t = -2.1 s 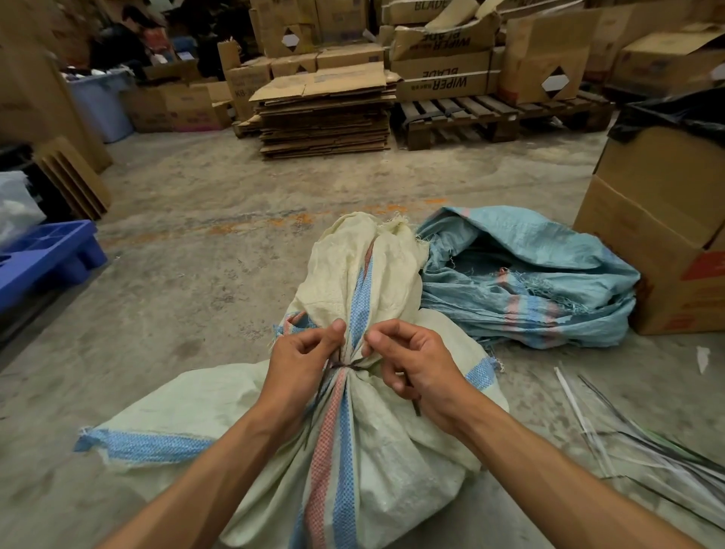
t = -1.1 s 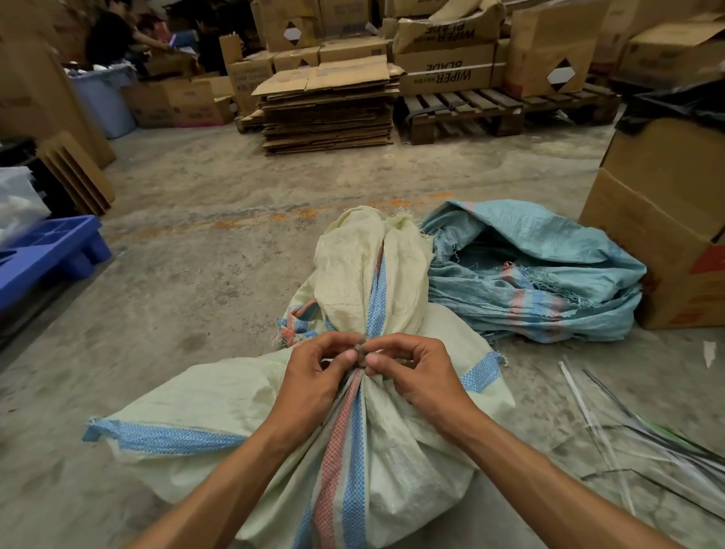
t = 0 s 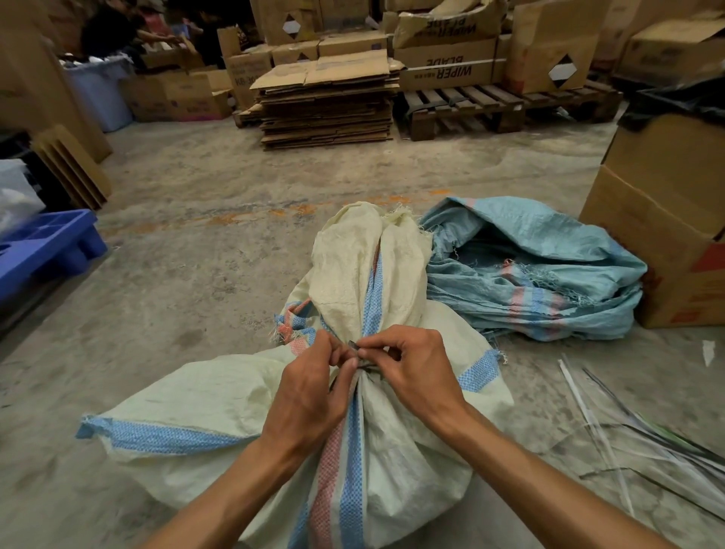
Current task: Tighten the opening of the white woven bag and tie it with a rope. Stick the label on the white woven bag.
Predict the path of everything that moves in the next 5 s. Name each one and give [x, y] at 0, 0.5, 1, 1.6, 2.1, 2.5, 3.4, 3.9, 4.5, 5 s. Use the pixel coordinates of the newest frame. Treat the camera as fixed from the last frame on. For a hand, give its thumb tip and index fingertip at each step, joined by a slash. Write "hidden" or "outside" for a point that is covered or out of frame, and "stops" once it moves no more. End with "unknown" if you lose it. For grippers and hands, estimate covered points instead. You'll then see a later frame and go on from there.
white woven bag with stripes: [356, 392] [356, 393] [357, 394] [359, 396] [360, 396] [351, 385] [237, 271] [261, 291] [257, 312] [241, 305]
thin dark rope: [356, 351] [355, 364] [357, 366] [357, 378] [359, 375] [355, 364] [139, 191] [193, 233] [200, 253] [205, 271]
white barcode label: hidden hidden hidden hidden hidden hidden hidden [247, 241] [247, 241] [379, 270]
left hand: [356, 357]/[341, 358] [349, 356]/[332, 358] [357, 369]/[354, 359] [307, 384]/[308, 385] [314, 379]/[306, 382] [361, 377]/[353, 342] [144, 207]/[167, 195] [189, 239]/[192, 233] [242, 270]/[233, 266] [380, 312]/[380, 289]
right hand: [362, 349]/[357, 339] [359, 357]/[360, 362] [357, 353]/[360, 372] [385, 365]/[384, 369] [396, 363]/[397, 370] [399, 406]/[412, 318] [241, 201]/[251, 212] [274, 228]/[276, 235] [291, 260]/[295, 249] [411, 312]/[404, 268]

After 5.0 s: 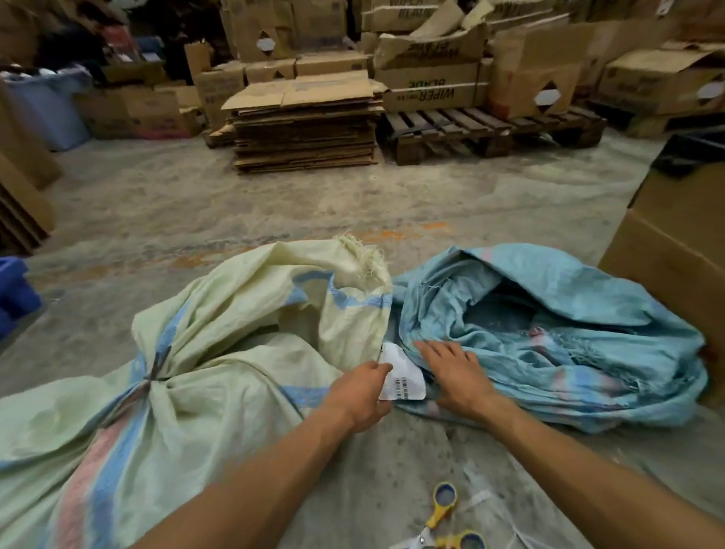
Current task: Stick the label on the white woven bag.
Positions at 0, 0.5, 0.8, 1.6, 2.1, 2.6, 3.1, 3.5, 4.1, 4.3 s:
white barcode label: [401, 376] [431, 351] [449, 348] [426, 338] [362, 366] [333, 397] [270, 442] [264, 449] [230, 514] [229, 478]
torn blue woven bag: [542, 336] [539, 341] [545, 342] [556, 340] [476, 333] stops
left hand: [391, 401]/[388, 365] [430, 383]/[414, 378] [437, 361]/[423, 374] [368, 309]/[366, 323] [323, 307]/[328, 328] [292, 328]/[278, 349] [205, 376]/[207, 375] [149, 388]/[162, 391] [205, 439]/[200, 450] [185, 440]/[192, 424]
right hand: [427, 395]/[415, 338] [445, 375]/[453, 354] [465, 369]/[459, 350] [512, 356]/[491, 352] [353, 395]/[376, 350] [347, 380]/[335, 367] [286, 418]/[281, 401] [286, 419]/[281, 417] [244, 457]/[262, 433] [264, 419]/[262, 415]

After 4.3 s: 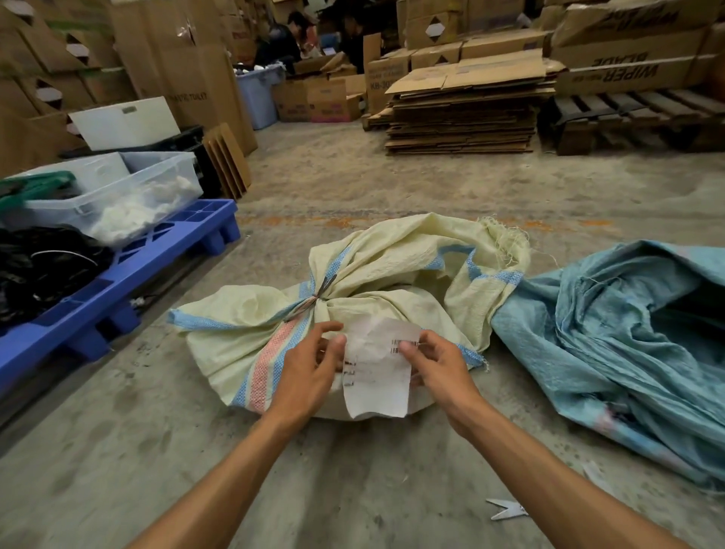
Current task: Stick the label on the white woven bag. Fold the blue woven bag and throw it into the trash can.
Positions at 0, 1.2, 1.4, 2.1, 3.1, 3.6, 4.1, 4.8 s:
white barcode label: [376, 368] [382, 362] [377, 361] [376, 355] [368, 338] [368, 338] [368, 338] hidden
torn blue woven bag: [629, 345] [629, 345] [629, 345] [629, 345] [629, 345] [676, 375] [661, 380] [671, 214]
left hand: [344, 336]/[347, 328] [365, 361]/[371, 320] [360, 363]/[351, 319] [363, 389]/[363, 312] [477, 365]/[474, 349] [600, 324]/[567, 302] [582, 302]/[566, 294] outside
right hand: [400, 343]/[397, 340] [389, 339]/[394, 328] [381, 396]/[380, 317] [393, 401]/[387, 323] [509, 329]/[502, 305] outside outside outside

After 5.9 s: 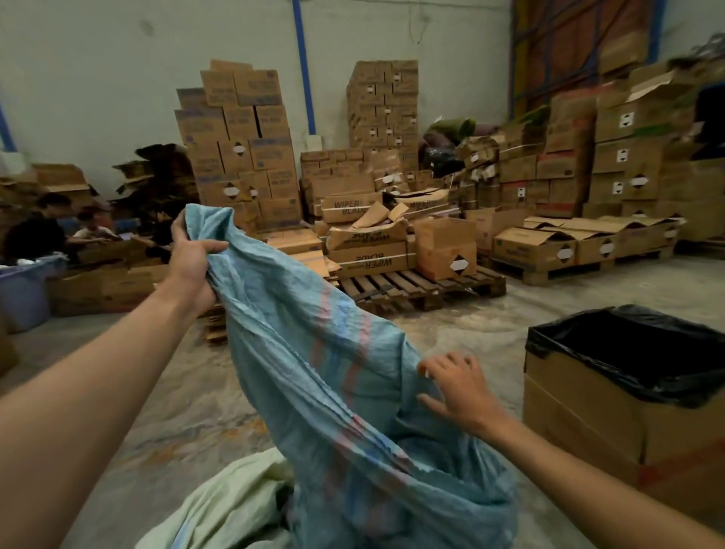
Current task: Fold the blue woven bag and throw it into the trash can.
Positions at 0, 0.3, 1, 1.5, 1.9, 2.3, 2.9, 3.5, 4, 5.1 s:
torn blue woven bag: [357, 419] [351, 426] [383, 394] [388, 379] [401, 372] [405, 379] [438, 406] [436, 410] [444, 446] [449, 419]
left hand: [226, 251]/[198, 209] [232, 250]/[202, 218] [227, 311]/[228, 241] [234, 289]/[220, 253] [260, 330]/[242, 248] [260, 276]/[250, 276] [346, 349]/[340, 352] [356, 365]/[353, 376] [342, 388]/[338, 400] [317, 322]/[312, 308]
right hand: [415, 395]/[416, 369] [425, 449]/[425, 435] [512, 325]/[518, 321] [514, 332]/[501, 272] [531, 273]/[530, 287] [520, 326]/[508, 304] [546, 271]/[514, 296] [539, 347]/[512, 360] [543, 422]/[528, 415] [582, 305]/[584, 313]

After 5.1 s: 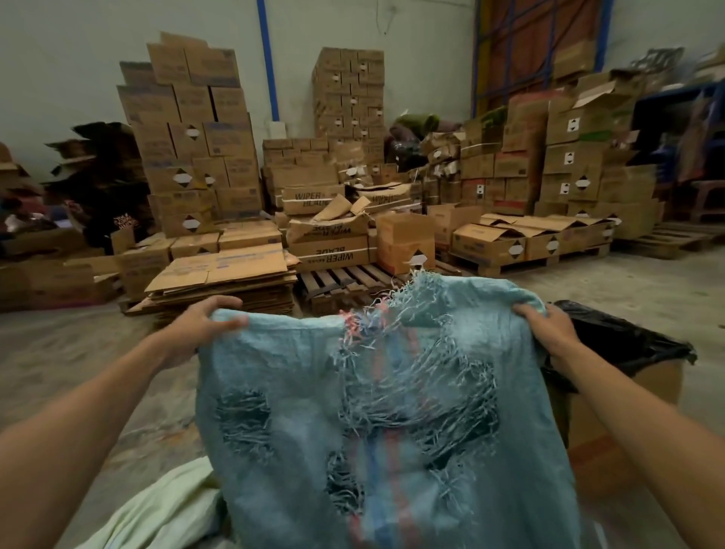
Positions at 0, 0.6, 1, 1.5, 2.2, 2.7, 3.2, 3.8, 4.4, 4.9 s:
torn blue woven bag: [385, 419] [381, 393] [367, 421] [357, 426] [324, 410] [344, 420] [379, 414] [370, 414] [359, 444] [388, 397]
left hand: [252, 324]/[248, 309] [240, 285]/[236, 282] [336, 288]/[337, 306] [308, 320]/[305, 308] [292, 296]/[298, 293] [312, 286]/[328, 300] [343, 434]/[340, 396] [344, 362]/[346, 352] [361, 363]/[374, 369] [386, 370]/[330, 366]
right hand: [512, 305]/[515, 312] [489, 309]/[494, 292] [383, 313]/[390, 308] [336, 387]/[365, 339] [380, 361]/[420, 340] [387, 373]/[395, 347] [423, 352]/[425, 348] [404, 348]/[408, 371] [366, 421]/[372, 383] [420, 377]/[429, 373]

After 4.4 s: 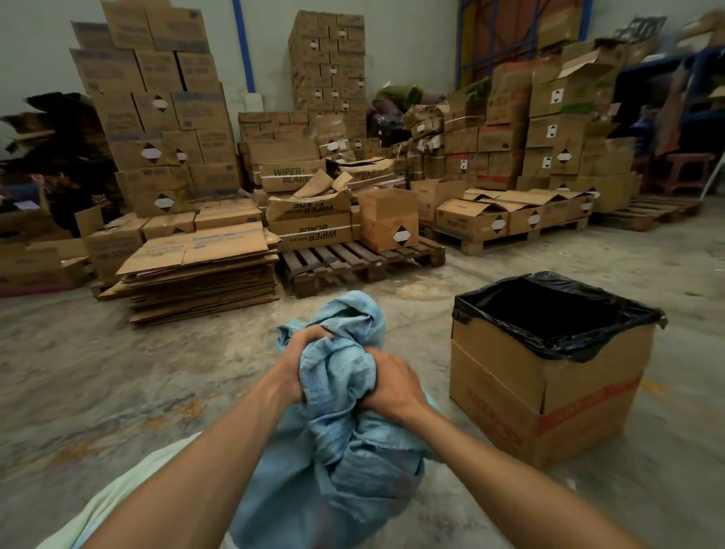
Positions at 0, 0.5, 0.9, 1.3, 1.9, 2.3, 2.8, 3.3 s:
torn blue woven bag: [340, 419] [369, 371] [390, 369] [435, 333] [571, 235] [545, 264] [519, 325] [513, 329]
left hand: [340, 338]/[353, 343] [366, 344]/[310, 343] [381, 325]/[377, 325] [430, 306]/[441, 300] [505, 290]/[500, 290] [527, 329]/[517, 327] [531, 339]/[515, 326] [530, 339]/[514, 325]
right hand: [346, 395]/[353, 358] [402, 350]/[410, 346] [402, 358]/[397, 361] [446, 347]/[437, 349] [584, 235]/[594, 225] [548, 268]/[563, 261] [550, 348]/[554, 341] [525, 345]/[537, 346]

